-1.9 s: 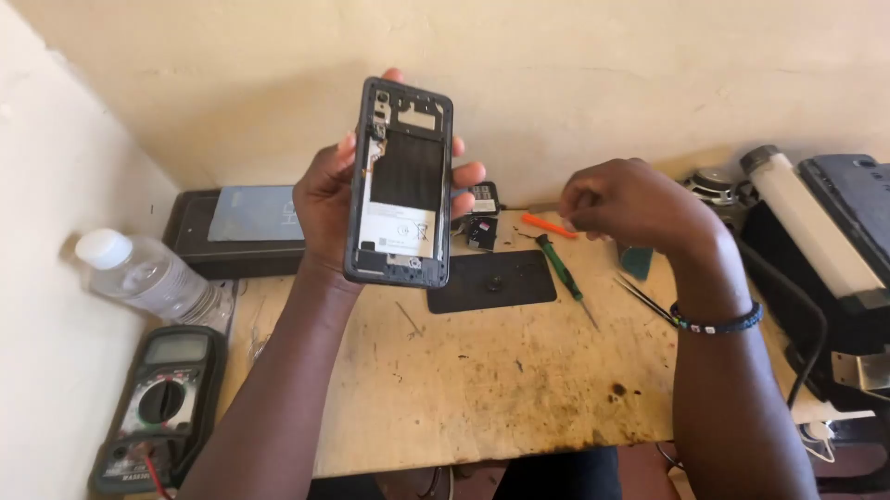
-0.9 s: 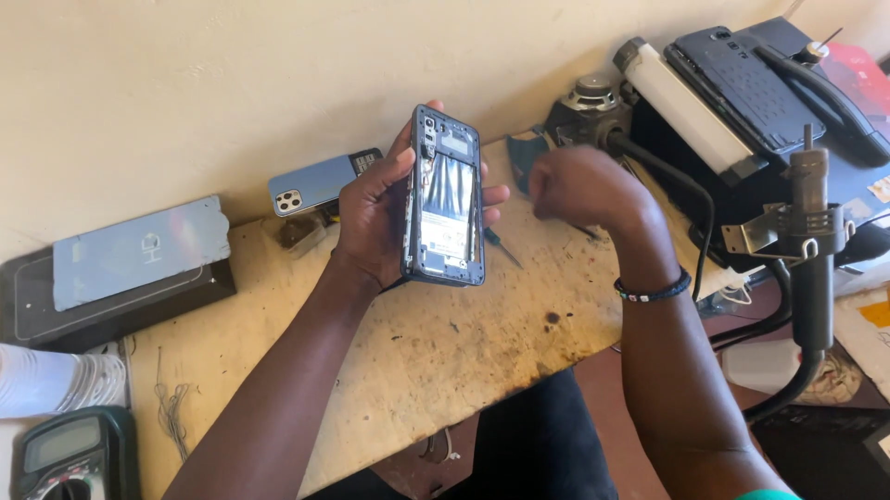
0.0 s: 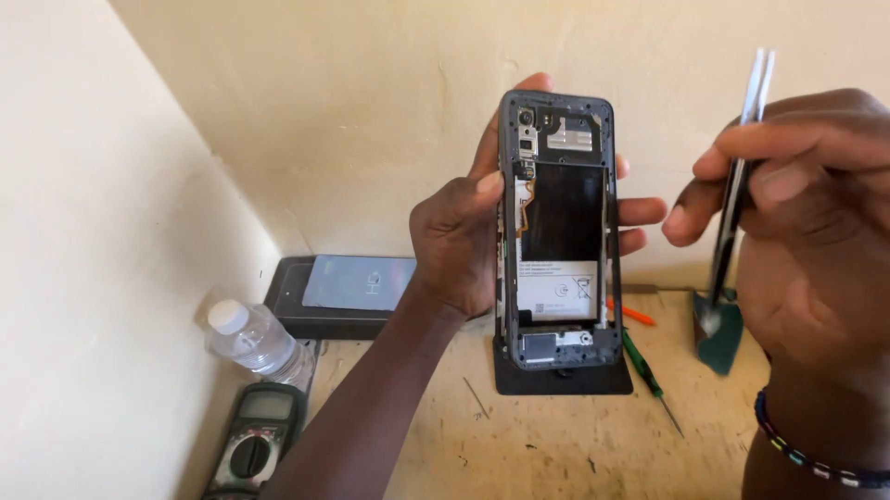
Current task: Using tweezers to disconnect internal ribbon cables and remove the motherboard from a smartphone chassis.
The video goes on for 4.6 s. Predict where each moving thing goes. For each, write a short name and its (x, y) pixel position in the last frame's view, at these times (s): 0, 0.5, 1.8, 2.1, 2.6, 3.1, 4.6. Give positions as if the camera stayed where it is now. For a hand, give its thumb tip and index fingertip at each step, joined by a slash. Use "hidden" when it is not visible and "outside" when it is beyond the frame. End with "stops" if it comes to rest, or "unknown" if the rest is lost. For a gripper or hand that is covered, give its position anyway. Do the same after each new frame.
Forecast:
smartphone body with exposed battery: (560, 229) (554, 235) (509, 316) stops
black phone midframe: (560, 229) (557, 235) (509, 316) stops
metal tweezers: (737, 187) (712, 165) (568, 304) (573, 307) (564, 315) (574, 310) (546, 321)
left hand: (500, 186)/(548, 85) (489, 164)/(540, 93) (472, 271)/(498, 226) (472, 272)/(500, 226) (474, 274)/(500, 226) (475, 275)/(499, 226) (465, 275)/(490, 225)
right hand: (778, 169)/(738, 145) (629, 185)/(667, 145) (528, 290)/(528, 284) (531, 292)/(531, 287) (525, 298)/(525, 293) (531, 292)/(528, 288) (543, 317)/(507, 303)

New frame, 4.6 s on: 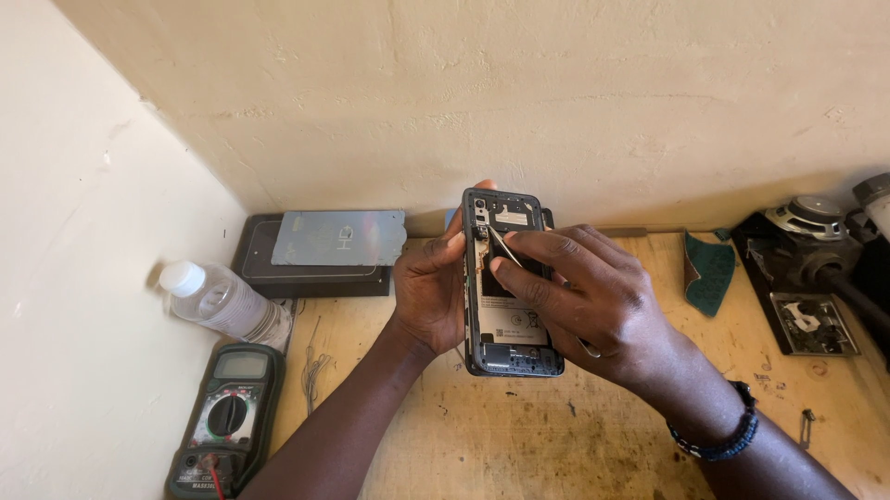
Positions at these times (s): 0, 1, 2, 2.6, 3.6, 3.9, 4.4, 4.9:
smartphone body with exposed battery: (509, 283) (511, 278) (506, 293) (493, 289) (497, 296) stops
black phone midframe: (512, 283) (515, 280) (507, 295) (495, 292) (498, 298) stops
metal tweezers: (540, 287) (590, 201) (574, 230) (595, 220) (637, 196) stops
left hand: (461, 241)/(488, 188) (477, 245)/(499, 179) (486, 247)/(541, 204) (466, 247)/(526, 193) (461, 262)/(517, 197) stops
right hand: (539, 284)/(501, 269) (545, 230)/(542, 183) (544, 246)/(539, 221) (532, 256)/(556, 199) (579, 220)/(594, 194) stops

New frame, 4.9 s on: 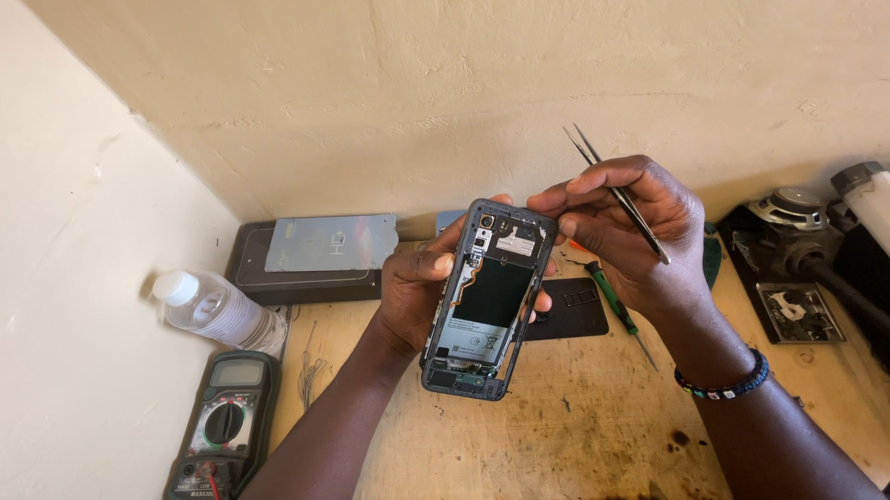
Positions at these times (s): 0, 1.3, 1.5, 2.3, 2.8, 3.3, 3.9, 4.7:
metal tweezers: (619, 194) (582, 209) (581, 213) (653, 186) (624, 231) (613, 232) (609, 223) (605, 206)
left hand: (451, 264)/(507, 204) (472, 271)/(529, 209) (475, 268)/(531, 211) (454, 255)/(511, 194) (454, 253)/(512, 195) (448, 251)/(508, 192) stops
right hand: (564, 222)/(575, 193) (532, 235)/(544, 206) (538, 231)/(542, 214) (628, 200)/(615, 196) (553, 235)/(573, 224) (547, 241)/(562, 227) (557, 238)/(555, 237) (575, 219)/(569, 202)

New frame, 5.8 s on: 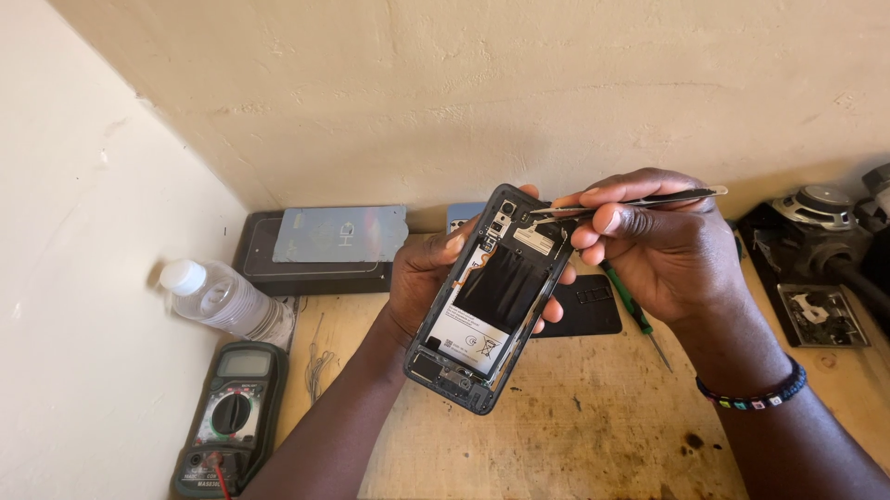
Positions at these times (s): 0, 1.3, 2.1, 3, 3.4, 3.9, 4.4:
smartphone body with exposed battery: (489, 297) (489, 298) (492, 297) (497, 272) (499, 276) stops
black phone midframe: (489, 299) (489, 299) (492, 299) (508, 275) (510, 279) stops
metal tweezers: (630, 204) (619, 199) (619, 199) (589, 218) (583, 230) stops
left hand: (460, 245)/(537, 197) (456, 247)/(532, 194) (459, 247)/(532, 197) (481, 230)/(525, 187) (492, 233)/(539, 203) stops
right hand: (598, 220)/(590, 204) (603, 206)/(590, 195) (606, 204)/(595, 196) (536, 245)/(542, 179) (542, 237)/(543, 186) (553, 239)/(544, 191) (551, 240)/(541, 196)

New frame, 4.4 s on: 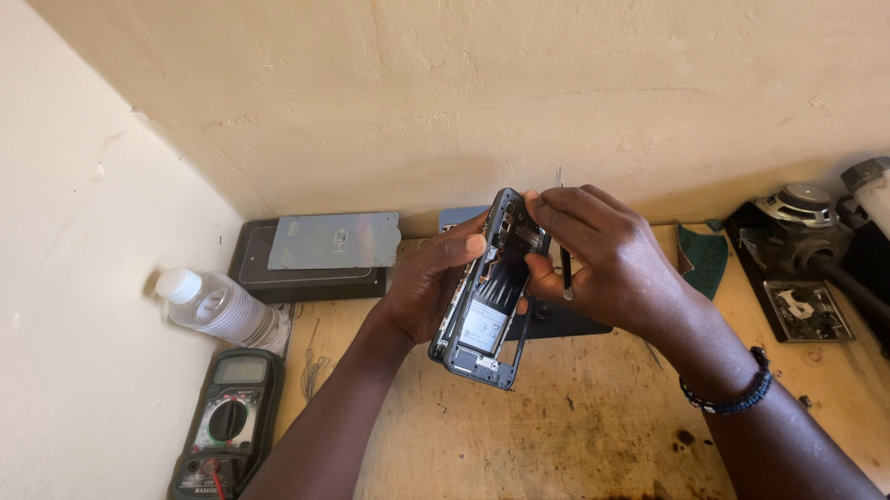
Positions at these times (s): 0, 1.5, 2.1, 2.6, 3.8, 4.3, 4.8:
smartphone body with exposed battery: (485, 285) (485, 287) (476, 285) (508, 288) (482, 278) (484, 276) (492, 276)
black phone midframe: (499, 289) (500, 293) (491, 288) (524, 288) (492, 296) stops
metal tweezers: (565, 236) (561, 240) (571, 230) (583, 223) (599, 188) (572, 205) (578, 201)
left hand: (483, 241)/(529, 210) (482, 243)/(531, 223) (474, 244)/(528, 220) (527, 279)/(514, 193) (509, 261)/(497, 199) (515, 265)/(495, 207) (515, 273)/(497, 210)
right hand: (538, 243)/(527, 200) (535, 251)/(526, 208) (522, 253)/(524, 195) (540, 222)/(527, 187) (557, 216)/(562, 175) (544, 223)/(547, 212) (545, 221)/(553, 217)

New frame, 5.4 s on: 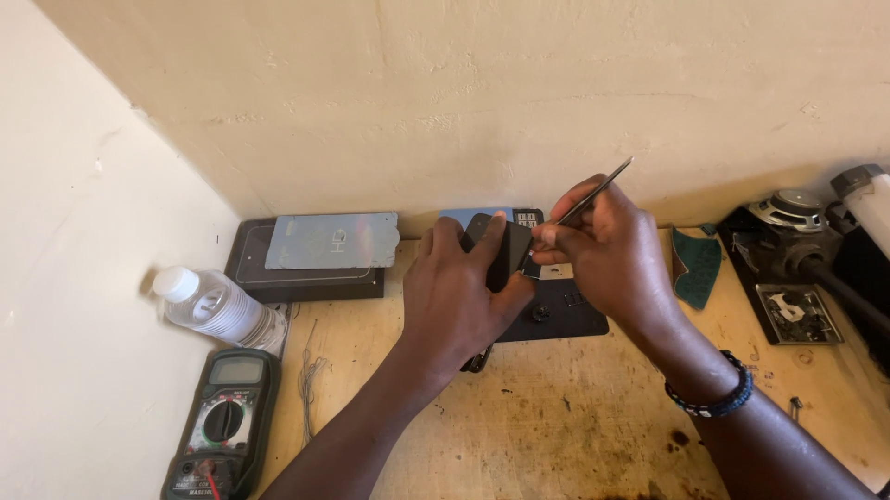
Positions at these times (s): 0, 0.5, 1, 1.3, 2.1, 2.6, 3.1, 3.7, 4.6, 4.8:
smartphone body with exposed battery: (494, 278) (493, 275) (490, 275) (469, 267) (440, 244) (443, 241) (434, 252) (439, 260) (449, 261) (460, 263)
black phone midframe: (496, 296) (498, 293) (508, 292) (491, 285) (491, 283) (497, 285) (509, 276) (510, 268) (518, 259) (535, 259)
metal tweezers: (583, 201) (568, 216) (544, 233) (549, 212) (584, 194) (591, 190) (612, 173) (640, 158) (628, 277) (633, 294)
left hand: (517, 275)/(501, 219) (516, 276)/(496, 219) (517, 272)/(496, 202) (500, 247)/(486, 183) (440, 210)/(454, 167) (417, 201)/(462, 160) (415, 203)/(475, 207) (426, 210)/(485, 223) (424, 208)/(490, 221) (433, 214)/(503, 219)
right hand: (546, 233)/(552, 217) (544, 232)/(542, 225) (546, 236)/(536, 243) (530, 227)/(528, 220) (552, 227)/(554, 215) (556, 222)/(559, 208) (567, 207)/(575, 194) (591, 185)/(606, 172) (648, 287)/(648, 289) (613, 223)/(600, 220)

